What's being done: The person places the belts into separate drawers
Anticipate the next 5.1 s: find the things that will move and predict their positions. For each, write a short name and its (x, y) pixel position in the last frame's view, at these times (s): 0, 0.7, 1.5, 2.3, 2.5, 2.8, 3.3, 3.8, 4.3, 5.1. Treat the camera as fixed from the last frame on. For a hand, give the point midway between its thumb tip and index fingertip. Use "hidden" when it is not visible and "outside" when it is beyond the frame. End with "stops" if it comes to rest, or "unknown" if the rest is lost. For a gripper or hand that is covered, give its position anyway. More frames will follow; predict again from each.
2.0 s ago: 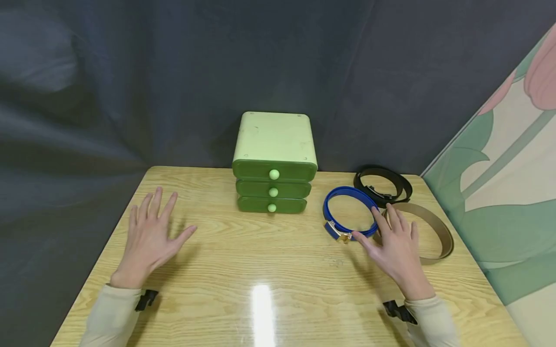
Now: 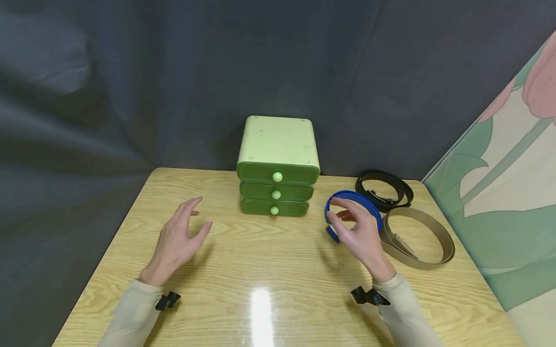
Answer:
left hand: (211, 210) (223, 206) (232, 195) (243, 190) (246, 190) (247, 189) (249, 185) (248, 184) (247, 183) (241, 180)
right hand: (335, 207) (322, 202) (307, 196) (292, 188) (289, 186) (287, 183) (281, 179) (282, 179) (282, 182) (283, 186)

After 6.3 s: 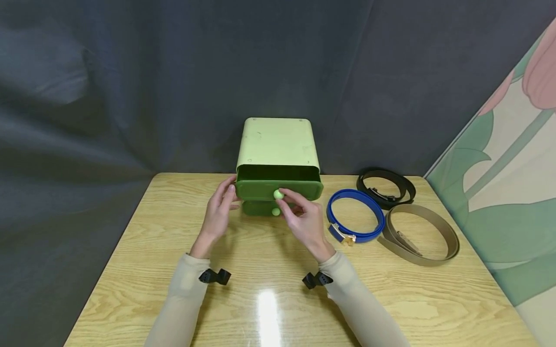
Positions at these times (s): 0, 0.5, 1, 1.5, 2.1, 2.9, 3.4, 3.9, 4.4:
green drawer with round knob: (279, 183) (279, 186) (279, 186) (279, 187) (279, 189) (279, 191) stops
right hand: (284, 196) (284, 200) (284, 201) (284, 203) (284, 206) (285, 212) (284, 216) (285, 221) (285, 223)

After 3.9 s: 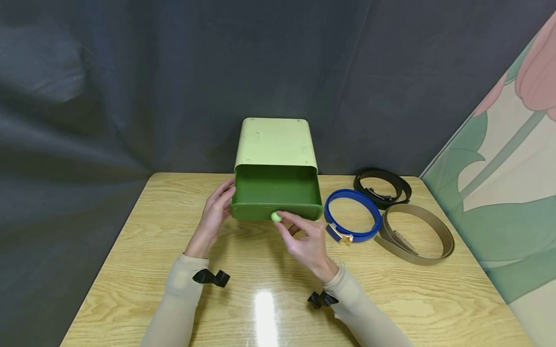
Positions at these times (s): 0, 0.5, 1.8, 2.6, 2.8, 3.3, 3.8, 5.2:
right hand: (282, 220) (283, 223) (285, 227) (312, 219) (319, 214) (339, 202) (345, 204) (341, 226)

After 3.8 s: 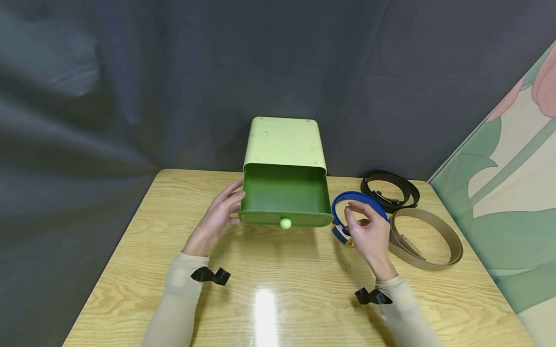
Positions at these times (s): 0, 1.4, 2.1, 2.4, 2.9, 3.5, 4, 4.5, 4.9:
right hand: (353, 206) (348, 228) stops

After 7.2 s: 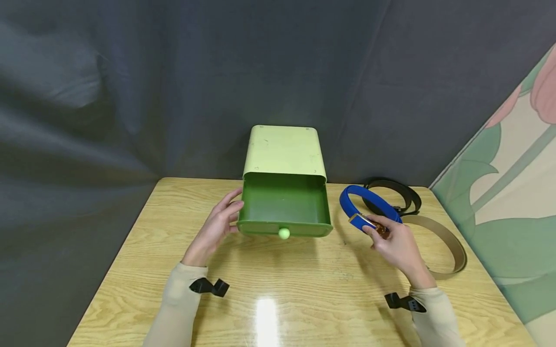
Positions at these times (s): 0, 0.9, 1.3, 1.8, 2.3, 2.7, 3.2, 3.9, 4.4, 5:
blue belt with gold buckle: (370, 210) (375, 207) (375, 205) (376, 203) (374, 202) (372, 201) (367, 200) (362, 201) (354, 201) (345, 203)
right hand: (370, 223) (376, 221) (377, 221) (378, 220) (377, 221) (376, 222) (372, 224) (365, 227) (361, 231) (354, 234)

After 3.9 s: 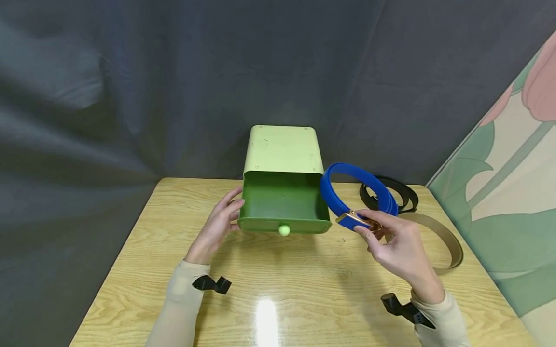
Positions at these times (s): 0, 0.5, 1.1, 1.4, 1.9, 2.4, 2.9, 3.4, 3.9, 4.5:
blue belt with gold buckle: (360, 198) (352, 198) (343, 199) (336, 200) (321, 205) (313, 206) (302, 205) (293, 206) (291, 204) (289, 200)
right hand: (363, 223) (359, 227) (352, 229) (347, 231) (337, 236) (334, 234) (324, 231) (316, 226) (313, 220) (310, 215)

